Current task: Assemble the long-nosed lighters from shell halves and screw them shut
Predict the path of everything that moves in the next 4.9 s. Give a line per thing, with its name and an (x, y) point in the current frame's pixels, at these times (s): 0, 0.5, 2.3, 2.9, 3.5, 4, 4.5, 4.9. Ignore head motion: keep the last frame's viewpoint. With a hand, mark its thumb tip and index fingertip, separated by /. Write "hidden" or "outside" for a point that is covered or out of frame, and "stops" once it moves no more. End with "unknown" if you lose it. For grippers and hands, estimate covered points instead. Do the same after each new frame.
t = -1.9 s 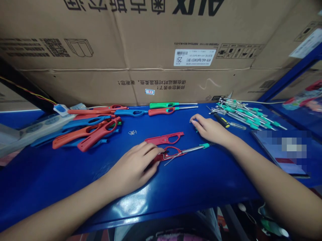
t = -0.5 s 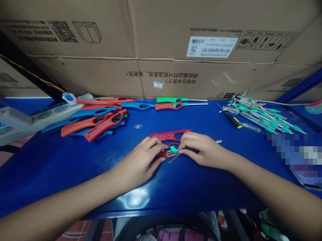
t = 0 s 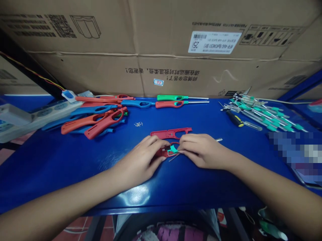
small metal rod with white tip: hidden hidden hidden (229, 111) (177, 150) (166, 145) (166, 147) (166, 144)
left hand: (164, 156)/(172, 148) (161, 159)/(175, 149) (159, 157)/(175, 147) (165, 155)/(174, 140) (171, 158)/(178, 140) (165, 152)/(170, 148) (165, 154)/(170, 146) (167, 152)/(168, 146)

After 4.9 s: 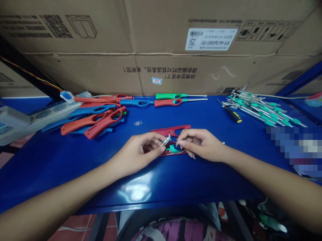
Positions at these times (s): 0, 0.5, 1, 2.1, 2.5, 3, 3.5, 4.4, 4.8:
small metal rod with white tip: (166, 141) (165, 142) (167, 140) (167, 141) (169, 143) (167, 146) (167, 147) stops
left hand: (167, 149)/(167, 143) (166, 150)/(167, 143) (168, 148)/(168, 142) (169, 149)/(169, 141) (171, 150)/(171, 143) (168, 152)/(171, 146) (169, 152)/(170, 146) (169, 152)/(173, 147) (169, 153)/(174, 147)
right hand: (178, 145)/(180, 147) (180, 135)/(183, 140) (184, 138)/(184, 138) (189, 150)/(193, 146) (183, 148)/(183, 146) (180, 152)/(181, 152) (179, 147)/(178, 146) (180, 148)/(180, 151) (179, 147)/(180, 150)

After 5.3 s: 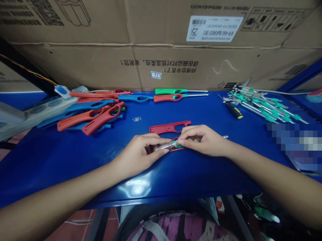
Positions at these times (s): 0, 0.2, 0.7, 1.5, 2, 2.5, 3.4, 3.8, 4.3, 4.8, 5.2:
left hand: (168, 150)/(174, 143) (169, 149)/(174, 143) (169, 149)/(176, 142) (170, 150)/(174, 145) (169, 148)/(173, 143) (170, 147)/(173, 141) (163, 151)/(165, 149) stops
right hand: (179, 143)/(177, 147) (178, 144)/(176, 146) (178, 143)/(176, 145) (178, 141)/(179, 144) (177, 141)/(179, 141) (177, 139)/(180, 142) (180, 136)/(176, 135) (182, 141)/(176, 138) (184, 157)/(170, 151) (185, 147)/(175, 143) (188, 148)/(184, 145)

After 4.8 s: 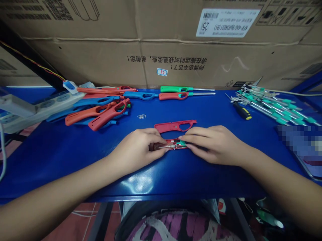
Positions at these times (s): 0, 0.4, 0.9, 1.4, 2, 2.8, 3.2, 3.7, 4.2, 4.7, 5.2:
red lighter body with metal nozzle: (173, 145) (174, 144) (174, 143) (175, 144) (178, 142) (179, 140) (180, 140) (177, 142) stops
red shell cover half: (174, 126) (174, 126) (174, 126) (174, 126) (174, 126) (174, 126) (176, 126) (178, 122) (178, 134) (176, 139) (175, 140)
left hand: (168, 148)/(171, 146) (167, 147)/(170, 146) (166, 147)/(169, 146) (170, 150)/(176, 145) (170, 154)/(183, 147) (169, 154)/(182, 146) (169, 154)/(181, 146) (164, 136)/(171, 122) (167, 142)/(171, 132) (164, 146)/(167, 139) (164, 148)/(166, 140)
right hand: (190, 146)/(180, 141) (193, 148)/(189, 144) (190, 149)/(189, 148) (191, 145)/(187, 146) (195, 144)/(191, 146) (197, 129)/(189, 127) (195, 132)/(191, 132) (195, 123)/(196, 121) (190, 138)/(183, 125) (186, 147)/(179, 135) (185, 146)/(179, 135)

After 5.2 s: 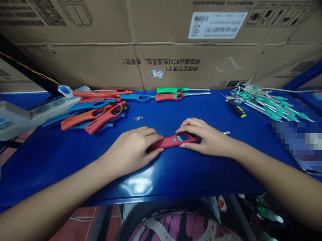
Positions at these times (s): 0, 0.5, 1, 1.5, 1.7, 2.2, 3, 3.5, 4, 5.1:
red lighter body with metal nozzle: (172, 144) (172, 143) (172, 143) (172, 140) (172, 140) (176, 132) (175, 130) (172, 139) (174, 146) (172, 136)
red shell cover half: (172, 141) (172, 141) (172, 141) (172, 137) (172, 138) (176, 130) (175, 128) (172, 137) (174, 144) (172, 134)
left hand: (162, 148)/(163, 141) (161, 148)/(162, 143) (159, 148)/(160, 144) (163, 144)/(164, 136) (164, 144)/(164, 137) (164, 141)/(167, 132) (158, 134)/(161, 129) (165, 145)/(162, 136) (168, 154)/(165, 149) (165, 143)/(171, 134)
right hand: (182, 146)/(176, 135) (181, 146)/(175, 135) (180, 147)/(175, 136) (183, 142)/(179, 138) (183, 142)/(181, 138) (192, 132)/(188, 129) (194, 131)/(197, 129) (192, 132)/(199, 140) (185, 148)/(177, 146) (188, 135)/(189, 135)

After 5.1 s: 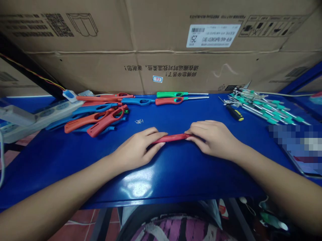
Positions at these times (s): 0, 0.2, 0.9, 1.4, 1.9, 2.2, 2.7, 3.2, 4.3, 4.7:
red lighter body with metal nozzle: (171, 139) (170, 146) (168, 144) (168, 147) (167, 151) (169, 151) (164, 144) (167, 149) (166, 144) (168, 135)
red shell cover half: (171, 137) (170, 144) (169, 143) (169, 146) (169, 149) (170, 149) (164, 142) (167, 147) (166, 143) (168, 133)
green nozzle collar: hidden hidden hidden hidden hidden hidden (196, 134) (176, 146) (182, 142) (193, 130)
left hand: (165, 145)/(170, 137) (169, 152)/(171, 140) (168, 150)/(170, 140) (170, 153)/(171, 143) (173, 156)/(169, 149) (173, 155)/(171, 150) (166, 147)/(164, 144) (169, 153)/(166, 149) (168, 152)/(168, 141) (157, 140)/(159, 130)
right hand: (187, 138)/(188, 138) (182, 144)/(182, 142) (181, 144)/(178, 140) (181, 147)/(180, 146) (177, 151)/(174, 148) (175, 152)/(175, 149) (197, 139)/(196, 136) (180, 150)/(176, 145) (181, 145)/(182, 144) (192, 134)/(190, 131)

